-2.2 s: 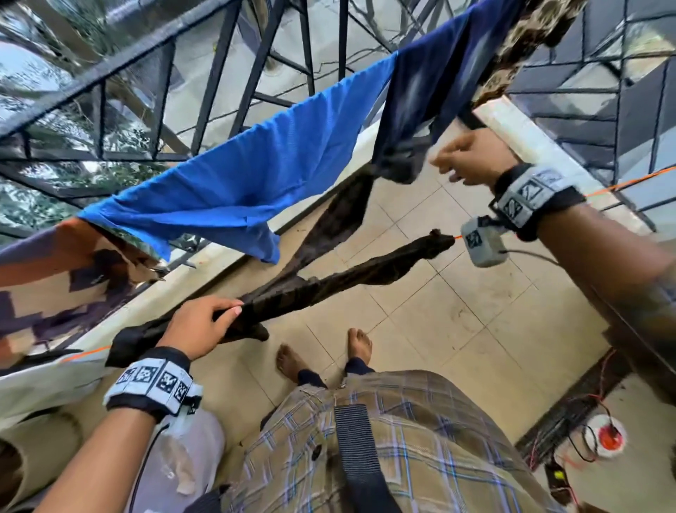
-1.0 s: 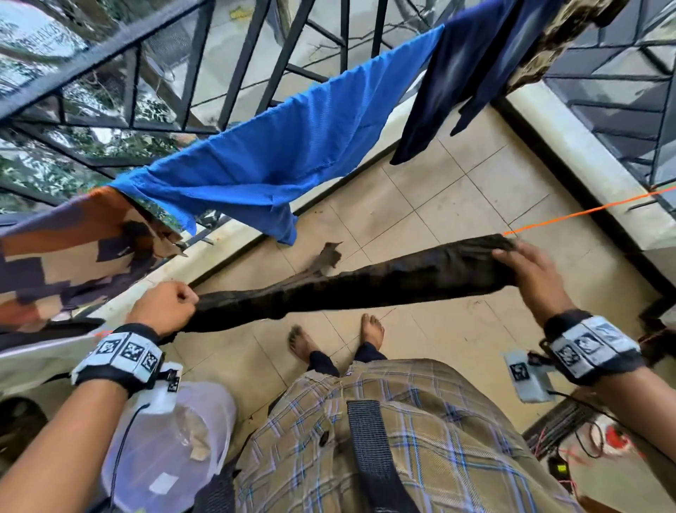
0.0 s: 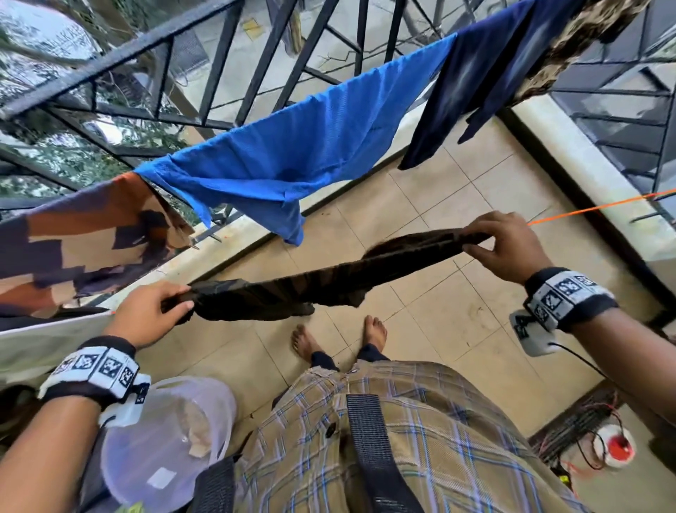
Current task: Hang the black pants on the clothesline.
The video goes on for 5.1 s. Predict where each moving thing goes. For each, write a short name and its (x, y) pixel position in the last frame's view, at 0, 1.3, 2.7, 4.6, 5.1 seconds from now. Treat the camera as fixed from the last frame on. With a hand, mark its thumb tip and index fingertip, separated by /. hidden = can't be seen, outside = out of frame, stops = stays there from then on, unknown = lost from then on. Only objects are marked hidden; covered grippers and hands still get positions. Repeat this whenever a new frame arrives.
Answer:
black pants: (333, 282) (333, 271) (315, 277) (291, 297) (287, 296)
left hand: (185, 304)/(187, 293) (147, 310)/(150, 297) (97, 314)/(101, 316) (74, 322)/(71, 306) (106, 309)/(92, 298)
right hand: (465, 249)/(461, 239) (495, 206)/(491, 206) (516, 194)/(528, 200) (491, 249)/(482, 240) (497, 236)/(481, 229)

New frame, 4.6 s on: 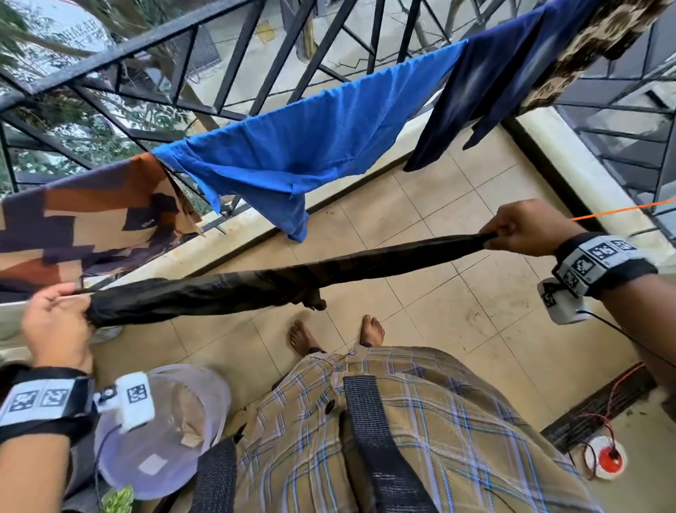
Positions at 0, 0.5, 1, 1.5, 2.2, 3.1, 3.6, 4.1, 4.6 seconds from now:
black pants: (296, 281) (293, 282) (279, 281) (298, 273) (298, 272) (300, 271) (309, 271) (292, 275) (250, 254)
left hand: (84, 294)/(82, 279) (115, 285)/(102, 274) (64, 298)/(66, 294) (130, 309)/(114, 281) (102, 290)/(115, 276) (121, 297)/(130, 282) (226, 278)/(226, 264) (238, 297)/(235, 282) (147, 421)/(147, 416)
right hand: (492, 245)/(483, 236) (498, 233)/(483, 226) (502, 232)/(498, 225) (488, 237)/(478, 232) (480, 232)/(466, 230) (508, 241)/(491, 230) (472, 239)/(461, 231) (470, 235)/(467, 225) (248, 278)/(247, 275)

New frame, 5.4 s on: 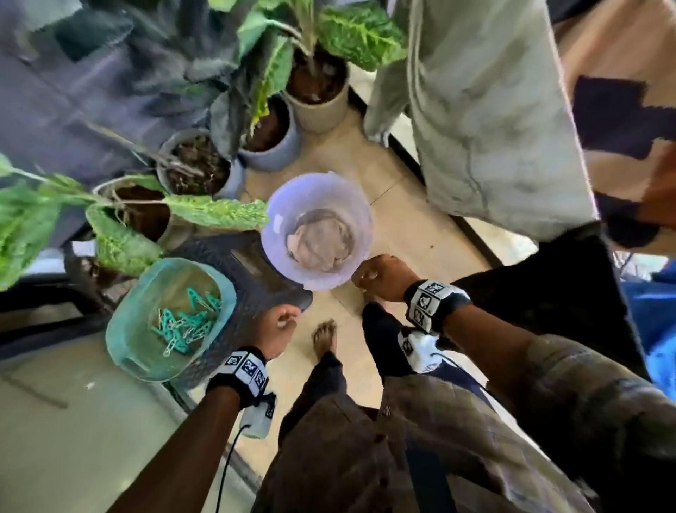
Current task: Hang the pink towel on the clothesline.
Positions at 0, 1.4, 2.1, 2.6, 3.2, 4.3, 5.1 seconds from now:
pink towel: (320, 243) (305, 249) (312, 232) (320, 217) (329, 237) (344, 194) (325, 234)
left hand: (295, 323)/(300, 320) (294, 270)/(274, 264) (314, 261)/(298, 243) (304, 230)/(299, 230) (315, 186)/(274, 221) (334, 146)/(333, 151) (318, 212)/(310, 195)
right hand: (362, 286)/(353, 286) (318, 254)/(316, 248) (306, 224)/(301, 221) (317, 202)/(319, 192) (347, 185)/(340, 183) (351, 173)/(345, 174) (293, 161)/(303, 162)

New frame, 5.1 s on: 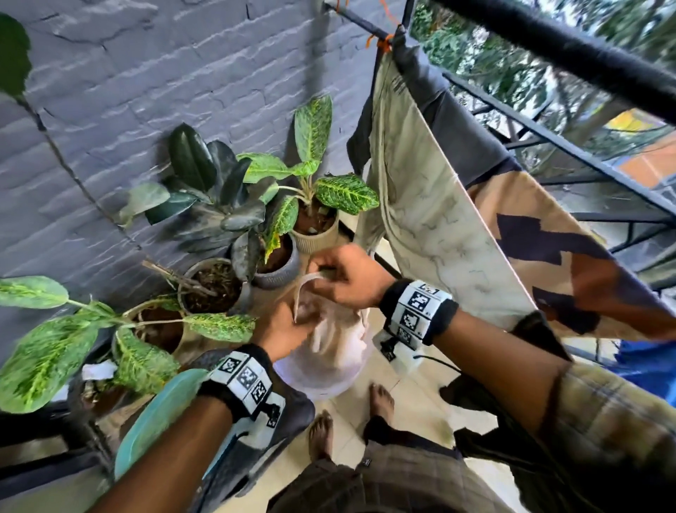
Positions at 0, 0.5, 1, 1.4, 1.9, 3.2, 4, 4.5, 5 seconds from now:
pink towel: (333, 330) (330, 324) (332, 332) (421, 324) outside outside outside outside outside
left hand: (325, 316)/(318, 304) (326, 296)/(314, 281) (289, 313)/(263, 310) (370, 277)/(327, 257) outside/(529, 444) outside outside outside outside
right hand: (310, 282)/(316, 282) (380, 296)/(373, 289) (415, 280)/(417, 283) (616, 249)/(626, 266) outside outside outside outside outside

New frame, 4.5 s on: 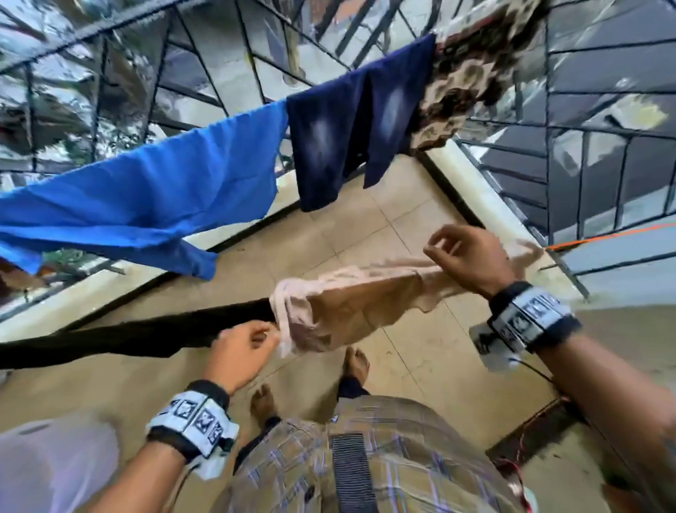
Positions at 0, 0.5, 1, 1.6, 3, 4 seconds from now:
pink towel: (375, 298) (424, 271) (453, 270) (416, 280) (431, 289) (434, 284)
left hand: (278, 335)/(275, 331) (321, 302)/(322, 288) (320, 297)/(328, 291) (322, 296)/(327, 292) (324, 298)/(332, 293) (313, 295)/(321, 298)
right hand: (429, 252)/(438, 252) (488, 273)/(501, 260) (611, 184)/(619, 193) (522, 254)/(526, 263) (535, 282)/(526, 285) (577, 248)/(583, 256)

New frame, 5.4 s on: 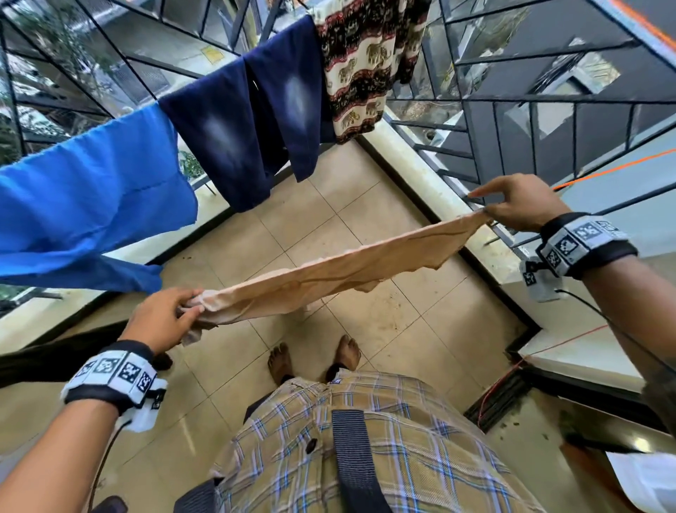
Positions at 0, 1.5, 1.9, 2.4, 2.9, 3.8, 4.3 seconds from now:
pink towel: (338, 273) (344, 268) (363, 260) (343, 275) (334, 281) (337, 276) (356, 244)
left hand: (197, 309)/(200, 294) (165, 313)/(171, 307) (165, 310)/(175, 307) (179, 318)/(186, 315) (150, 324)/(156, 322) (142, 298)/(145, 302) (145, 296)/(146, 301)
right hand: (486, 208)/(471, 198) (519, 190)/(513, 191) (541, 155)/(536, 153) (490, 219)/(491, 219) (516, 207)/(513, 207) (514, 206)/(502, 199) (507, 116)/(502, 112)

